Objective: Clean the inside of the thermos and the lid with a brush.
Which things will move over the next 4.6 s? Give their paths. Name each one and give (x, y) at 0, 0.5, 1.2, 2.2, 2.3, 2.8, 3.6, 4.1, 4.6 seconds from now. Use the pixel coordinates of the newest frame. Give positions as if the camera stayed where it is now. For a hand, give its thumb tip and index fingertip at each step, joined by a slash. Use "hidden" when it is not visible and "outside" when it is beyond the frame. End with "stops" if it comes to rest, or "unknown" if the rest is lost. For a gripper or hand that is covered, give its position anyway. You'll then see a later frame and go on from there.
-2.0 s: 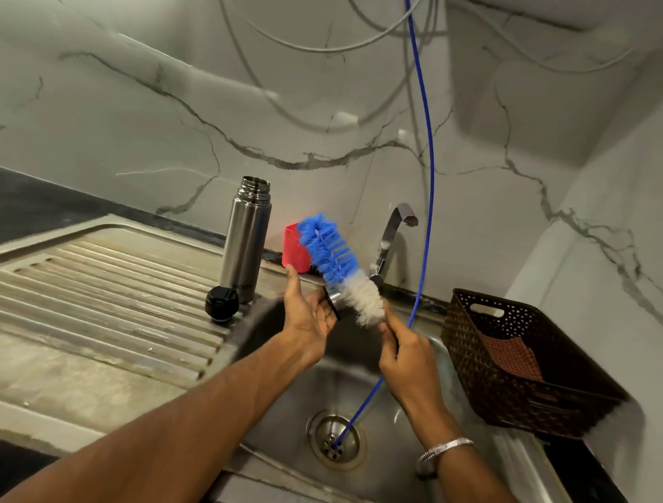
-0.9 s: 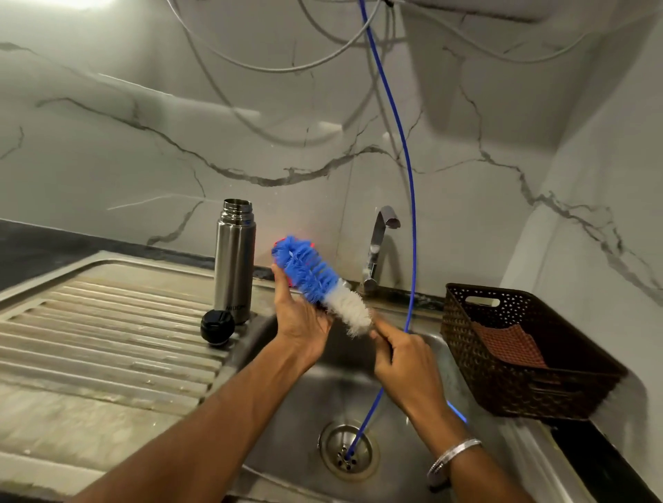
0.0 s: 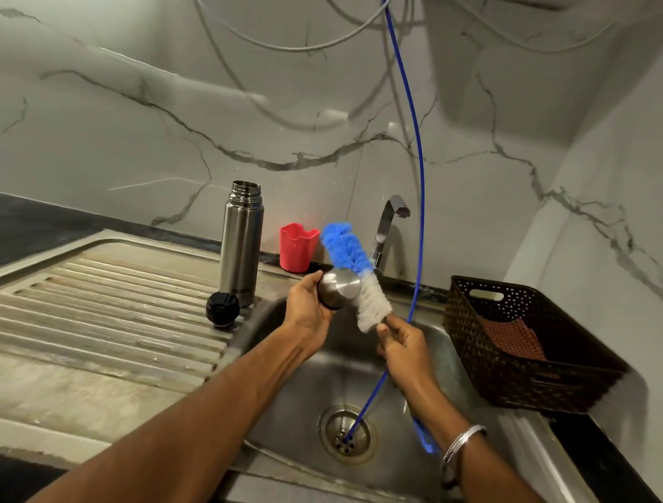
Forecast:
blue and white bottle brush: (367, 290) (384, 275) (365, 278) (386, 276) (390, 273) (372, 280) (386, 283) (377, 274) (385, 281)
steel thermos cup lid: (339, 288) (354, 278) (334, 278) (354, 288) (358, 288) (341, 286) (349, 281) (340, 280) (350, 285)
left hand: (320, 276)/(338, 273) (338, 272)/(346, 270) (322, 270)/(334, 265) (343, 281)/(349, 286) (349, 287)/(348, 285) (352, 291)/(345, 291) (347, 287)/(351, 294) (348, 282)/(343, 281) (357, 292)/(351, 289)
right hand: (380, 324)/(373, 308) (389, 315)/(380, 298) (384, 317)/(376, 299) (388, 316)/(380, 301) (391, 316)/(383, 301) (383, 319)/(374, 302) (389, 319)/(379, 307) (382, 315)/(372, 300) (388, 320)/(379, 303)

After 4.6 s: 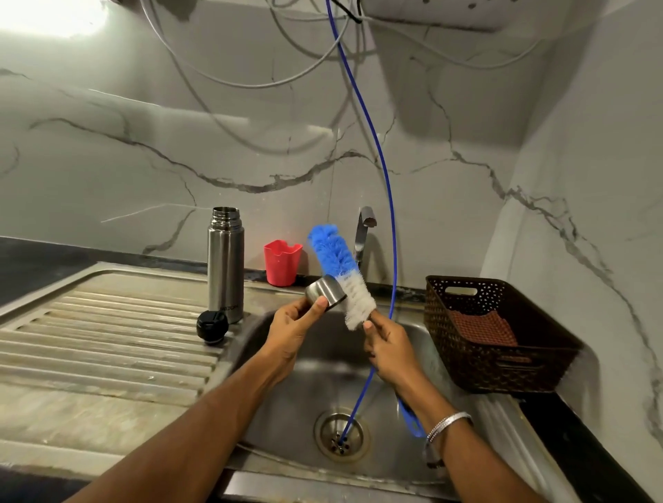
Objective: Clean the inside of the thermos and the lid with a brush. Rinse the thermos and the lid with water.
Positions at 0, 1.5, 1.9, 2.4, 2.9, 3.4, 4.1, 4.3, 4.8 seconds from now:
blue and white bottle brush: (353, 286) (300, 225) (291, 231) (286, 223) stops
steel thermos cup lid: (325, 292) (293, 308) (297, 309) (294, 305) (203, 341) (176, 361) stops
steel thermos bottle: (226, 264) (226, 264) (226, 264) (226, 264) (226, 264) (226, 264) (238, 263) (276, 263) (306, 311)
left hand: (330, 298)/(329, 296) (307, 315)/(291, 306) (310, 315)/(296, 306) (309, 311)/(293, 301) (227, 354)/(201, 334) (191, 352)/(139, 298) (250, 258)/(224, 225) (291, 261)/(259, 226) (312, 316)/(290, 275)
right hand: (365, 322)/(355, 307) (316, 199)/(312, 197) (299, 214)/(301, 211) (294, 245)/(278, 220) (198, 322)/(208, 335) (187, 312)/(211, 329) (252, 324)/(259, 336) (298, 304)/(297, 314) (349, 276)/(351, 277)

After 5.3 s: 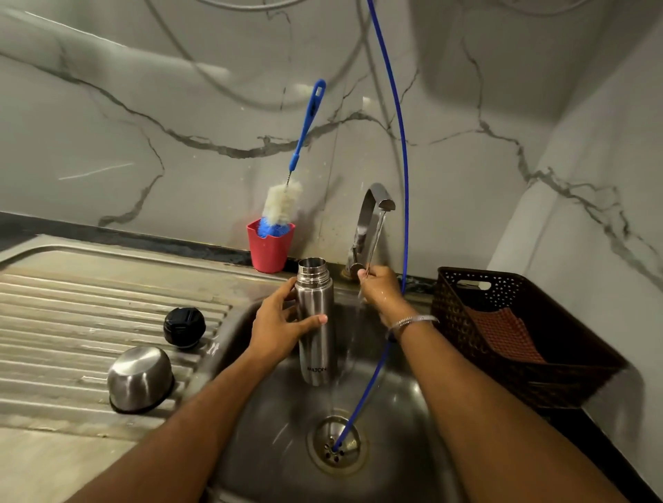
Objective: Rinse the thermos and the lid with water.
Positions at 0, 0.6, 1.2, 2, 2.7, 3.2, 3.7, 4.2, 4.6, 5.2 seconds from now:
steel thermos bottle: (316, 323) (352, 345) (367, 334) (368, 329) (368, 323) (357, 325) (359, 325) (367, 308) (358, 324) (356, 305)
left hand: (327, 320)/(301, 275) (351, 324)/(340, 298) (390, 260)/(370, 268) (396, 273)/(376, 264) (398, 284)/(378, 271) (353, 295)/(361, 305) (353, 294)/(370, 312) (356, 288)/(354, 280) (350, 270)/(359, 294) (335, 283)/(358, 301)
right hand: (360, 272)/(355, 277) (330, 359)/(343, 325) (347, 345)/(356, 323) (344, 330)/(364, 312) (346, 324)/(364, 303) (373, 298)/(375, 279) (376, 288)/(388, 269) (392, 306)/(364, 320) (370, 317)/(336, 342) (379, 299)/(356, 310)

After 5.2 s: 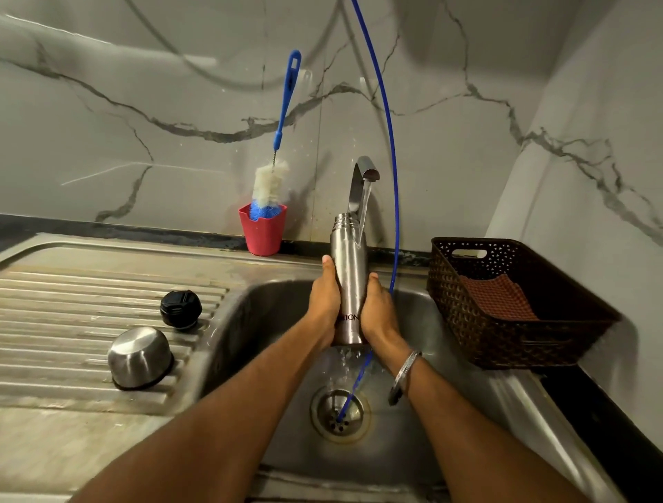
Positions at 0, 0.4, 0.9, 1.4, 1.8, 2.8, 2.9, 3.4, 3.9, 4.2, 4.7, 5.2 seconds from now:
steel thermos bottle: (350, 280) (347, 290) (339, 285) (351, 284) (361, 274) (354, 271) (357, 273) (357, 285) (357, 303) (357, 294) (367, 311) (361, 311)
left hand: (327, 258)/(351, 275) (364, 264)/(349, 263) (348, 254)/(335, 260) (342, 251)/(359, 269) (345, 268)/(360, 277) (338, 263)/(350, 267) (346, 266)/(353, 269) (357, 259)/(360, 273) (367, 265)/(362, 278) (341, 266)/(354, 276) (362, 259)/(367, 271) (368, 237)/(365, 247)
right hand: (372, 272)/(350, 285) (375, 296)/(351, 317) (360, 280)/(339, 294) (373, 284)/(350, 303) (383, 274)/(357, 287) (373, 269)/(348, 280) (377, 274)/(352, 285) (377, 268)/(354, 278) (377, 285)/(353, 303) (380, 275)/(358, 298) (380, 277)/(356, 298) (367, 274)/(334, 306)

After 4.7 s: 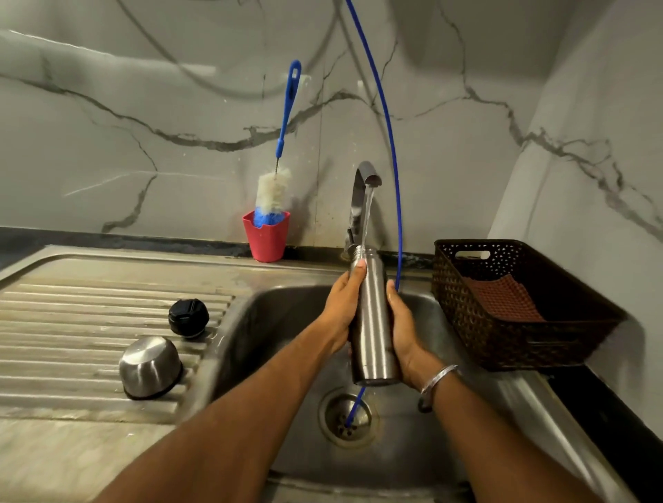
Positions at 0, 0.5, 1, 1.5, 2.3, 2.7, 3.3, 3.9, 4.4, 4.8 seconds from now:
steel thermos bottle: (372, 315) (366, 315) (365, 312) (360, 298) (345, 274) (347, 281) (366, 282) (346, 318) stops
left hand: (366, 264)/(371, 275) (371, 241)/(369, 252) (377, 250)/(368, 256) (352, 257)/(353, 259) (346, 248)/(349, 267) (352, 259)/(350, 269) (362, 254)/(368, 262) (362, 288)/(351, 280) (307, 271)/(334, 293) (309, 274)/(317, 290)
right hand: (385, 281)/(361, 302) (372, 278)/(340, 311) (366, 275)/(351, 309) (382, 266)/(358, 295) (381, 292)/(360, 311) (365, 315)/(345, 327) (394, 277)/(360, 300) (344, 297)/(352, 273) (326, 312)/(361, 276) (327, 311)/(361, 271)

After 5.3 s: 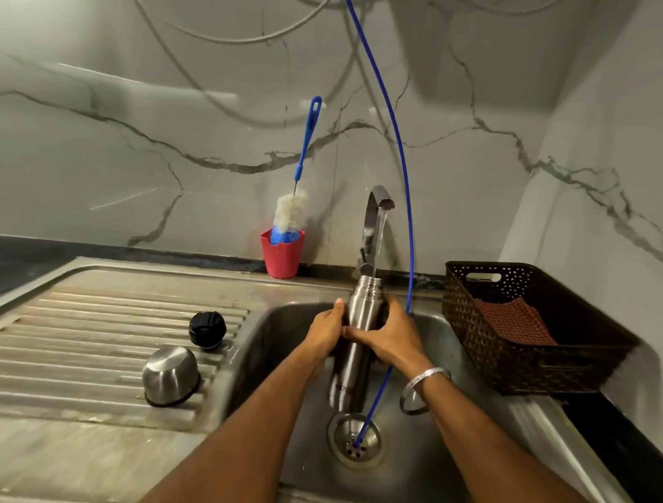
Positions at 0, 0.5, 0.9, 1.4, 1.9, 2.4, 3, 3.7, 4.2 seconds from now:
steel thermos bottle: (356, 343) (351, 357) (362, 330) (371, 312) (358, 337) (324, 324) (334, 302) (328, 307) (314, 362)
left hand: (340, 301)/(356, 318) (350, 306)/(356, 328) (336, 334)/(340, 356) (350, 284)/(357, 314) (340, 282)/(364, 311) (297, 268)/(320, 288) (339, 324)/(323, 297) (337, 312)/(313, 291) (326, 320)/(310, 317)
right hand: (341, 332)/(373, 296) (347, 316)/(367, 320) (357, 326)/(335, 366) (373, 315)/(340, 335) (379, 335)/(358, 375) (310, 362)/(324, 317) (312, 345)/(330, 317) (322, 322)/(328, 314) (311, 351)/(325, 343)

